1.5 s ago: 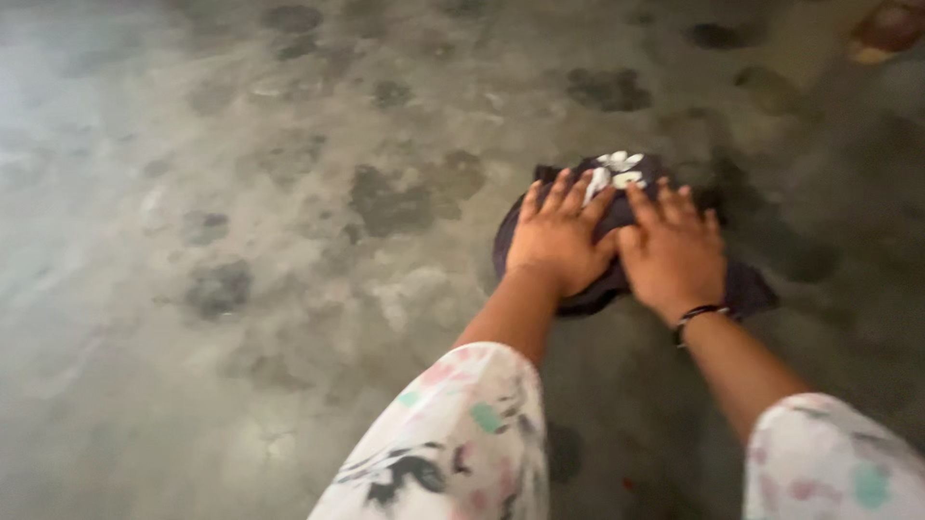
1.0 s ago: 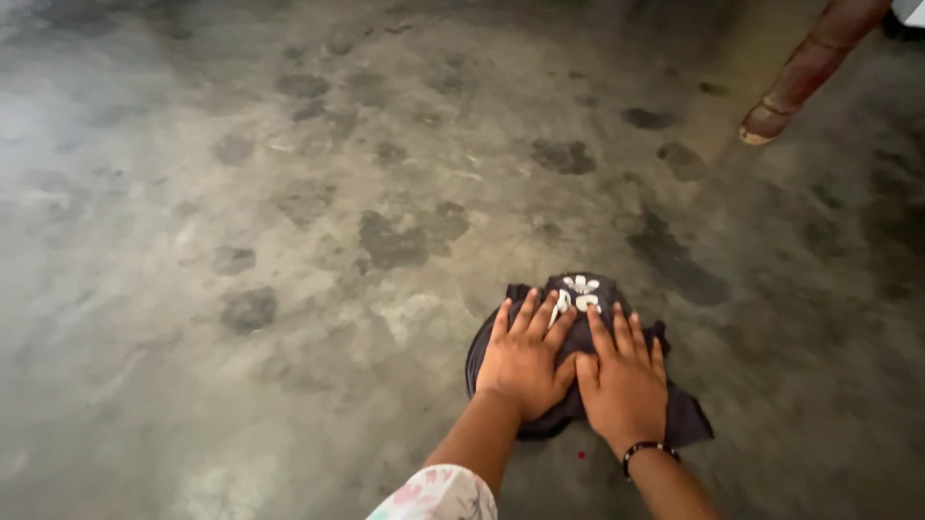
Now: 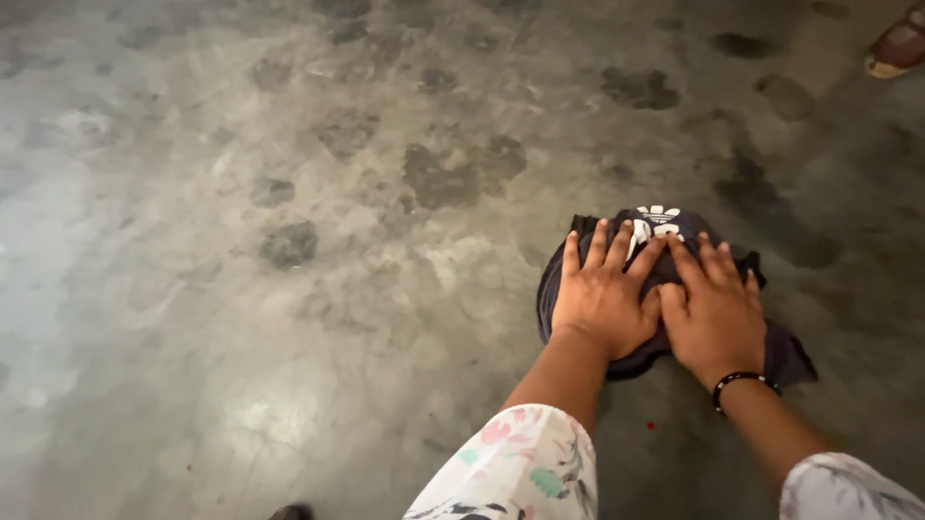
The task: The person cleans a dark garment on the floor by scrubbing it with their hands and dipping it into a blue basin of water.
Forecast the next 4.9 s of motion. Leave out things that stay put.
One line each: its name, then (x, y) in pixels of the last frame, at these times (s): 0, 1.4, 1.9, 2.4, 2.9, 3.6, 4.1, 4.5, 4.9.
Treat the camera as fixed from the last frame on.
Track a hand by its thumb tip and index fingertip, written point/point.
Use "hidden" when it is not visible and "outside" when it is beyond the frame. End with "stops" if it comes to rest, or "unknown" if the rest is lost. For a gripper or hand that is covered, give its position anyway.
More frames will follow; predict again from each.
dark garment with white logo: (659, 292) (676, 254) (610, 326) (586, 332) (597, 253) (562, 295) (560, 297) (548, 309) (424, 366)
left hand: (660, 290)/(657, 235) (676, 251)/(666, 203) (609, 323)/(614, 272) (598, 328)/(601, 274) (616, 264)/(618, 202) (607, 313)/(606, 252) (581, 317)/(580, 257) (562, 313)/(560, 263) (445, 374)/(427, 317)
right hand: (670, 287)/(676, 237) (691, 250)/(694, 205) (622, 320)/(647, 274) (613, 327)/(637, 288) (587, 324)/(591, 311) (616, 311)/(615, 271) (555, 306)/(586, 262) (536, 312)/(562, 266) (391, 396)/(421, 323)

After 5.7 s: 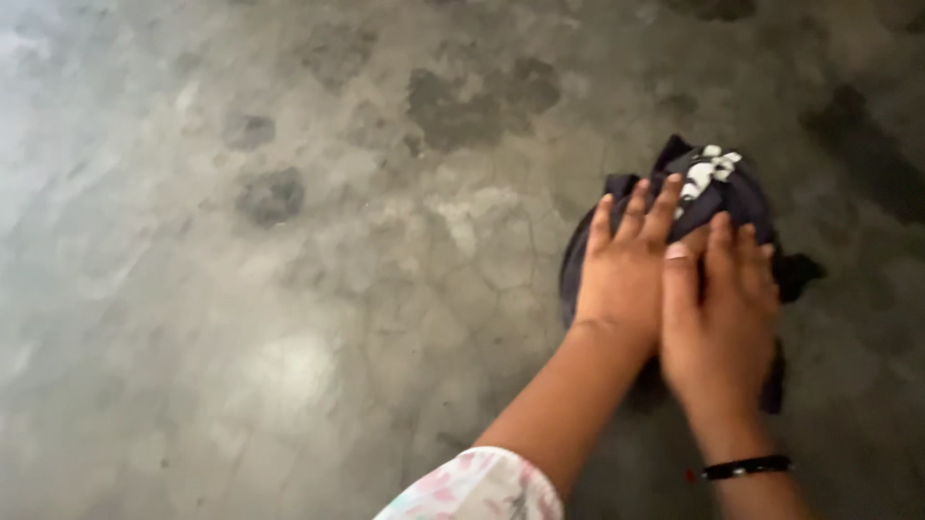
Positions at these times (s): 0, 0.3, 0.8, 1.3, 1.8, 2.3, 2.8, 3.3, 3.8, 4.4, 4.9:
dark garment with white logo: (679, 260) (571, 268) (489, 293) (515, 221) (477, 177) (328, 140) (320, 179) (299, 288) (282, 173) (280, 133) (381, 297)
left hand: (687, 258)/(712, 209) (583, 277)/(596, 224) (515, 304)/(502, 233) (559, 254)/(549, 186) (489, 197)/(479, 138) (344, 166)/(302, 95) (351, 199)/(325, 134) (336, 319)/(309, 251) (312, 198)/(280, 132) (307, 155)/(270, 93) (405, 324)/(371, 250)
right hand: (678, 251)/(722, 217) (556, 271)/(611, 225) (462, 316)/(509, 246) (514, 299)/(552, 232) (410, 184)/(452, 124) (260, 136)/(296, 78) (243, 194)/(255, 143) (205, 319)/(220, 251) (207, 185)/(221, 134) (220, 145)/(234, 102) (319, 316)/(338, 243)

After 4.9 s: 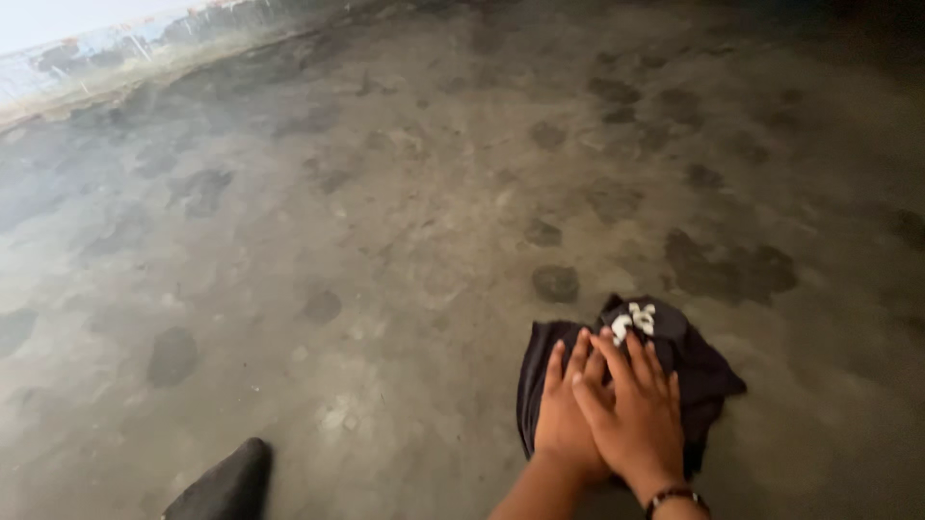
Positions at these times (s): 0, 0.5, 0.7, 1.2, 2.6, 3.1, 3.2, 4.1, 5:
dark garment with white logo: (624, 384) (649, 377) (655, 323) (660, 276) (710, 304) (711, 310) (711, 340) (729, 423) (767, 396)
left hand: (634, 413)/(625, 347) (656, 408)/(647, 338) (664, 351)/(656, 293) (666, 296)/(661, 249) (715, 331)/(711, 279) (714, 340)/(711, 289) (716, 365)/(716, 310) (735, 459)/(735, 386) (776, 429)/(780, 364)
right hand: (576, 380)/(601, 333) (599, 363)/(623, 321) (612, 309)/(631, 279) (625, 262)/(636, 240) (671, 285)/(685, 261) (675, 297)/(690, 271) (672, 326)/(693, 295) (683, 403)/(709, 364) (731, 378)/(753, 343)

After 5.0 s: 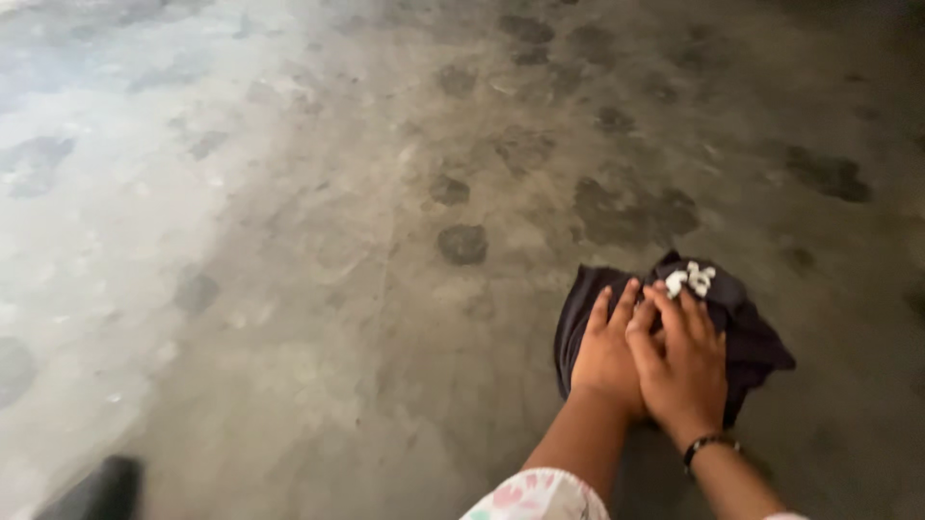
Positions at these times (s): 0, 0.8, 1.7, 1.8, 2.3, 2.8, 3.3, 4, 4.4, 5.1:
dark garment with white logo: (665, 337) (762, 471) (801, 394) (807, 399) (820, 408) (810, 360) (838, 485) outside outside outside
left hand: (673, 368)/(678, 303) (752, 512)/(758, 437) (801, 430)/(810, 359) (812, 440)/(822, 368) (820, 444)/(830, 376) (795, 395)/(819, 334) outside/(884, 462) outside outside outside
right hand: (631, 323)/(653, 285) (708, 452)/(744, 402) (767, 379)/(795, 339) (771, 390)/(802, 346) (792, 394)/(821, 350) (778, 338)/(805, 306) (751, 440)/(812, 424) (774, 473)/(861, 458) (852, 366)/outside (897, 512)/outside

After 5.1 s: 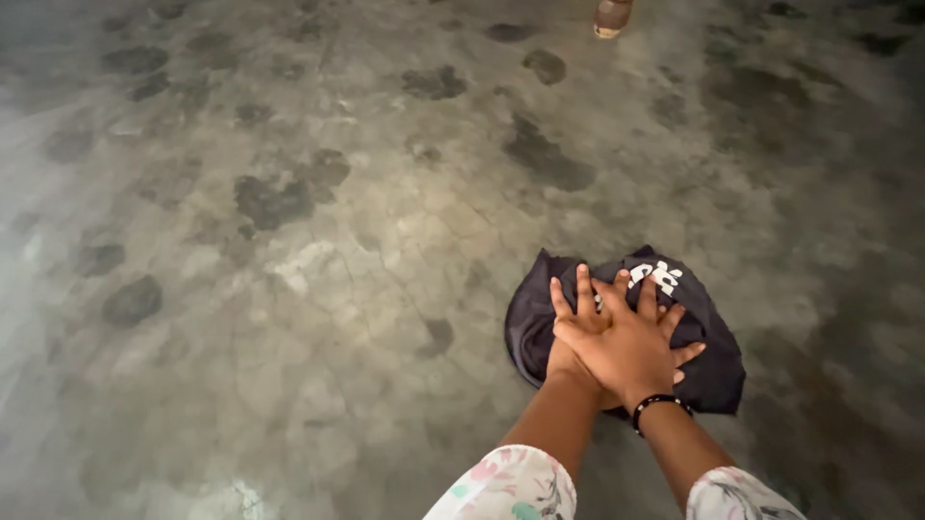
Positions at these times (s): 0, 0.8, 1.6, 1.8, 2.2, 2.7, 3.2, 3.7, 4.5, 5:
dark garment with white logo: (624, 331) (657, 233) (667, 299) (691, 371) (714, 364) (740, 264) (757, 308) (810, 447) (885, 276) (911, 341)
left hand: (685, 380)/(674, 307) (697, 271)/(693, 200) (709, 344)/(704, 268) (724, 402)/(729, 328) (776, 433)/(785, 346) (782, 297)/(783, 229) (790, 347)/(805, 280) (873, 510)/(888, 422) (907, 312)/outside outside
right hand: (558, 310)/(600, 276) (591, 214)/(634, 188) (600, 267)/(641, 239) (623, 353)/(666, 304) (783, 400)/(762, 336) (678, 272)/(725, 226) (686, 294)/(727, 265) (723, 411)/(783, 365) (825, 233)/(866, 214) (832, 318)/(888, 282)

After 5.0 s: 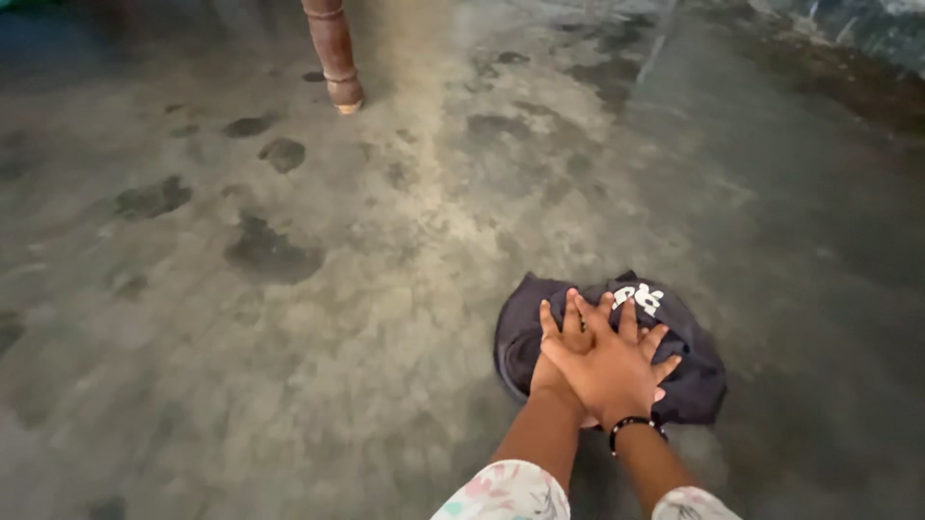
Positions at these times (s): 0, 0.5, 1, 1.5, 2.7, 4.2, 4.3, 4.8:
dark garment with white logo: (608, 350) outside (749, 376) (777, 319) outside outside outside outside
left hand: (628, 394)/(640, 320) outside (809, 446)/(817, 368) (803, 357)/(808, 283) outside outside outside outside
right hand: (548, 345)/(584, 297) (598, 470)/(646, 408) (672, 341)/(712, 307) (713, 285)/(750, 263) (830, 434)/(888, 397) outside outside outside

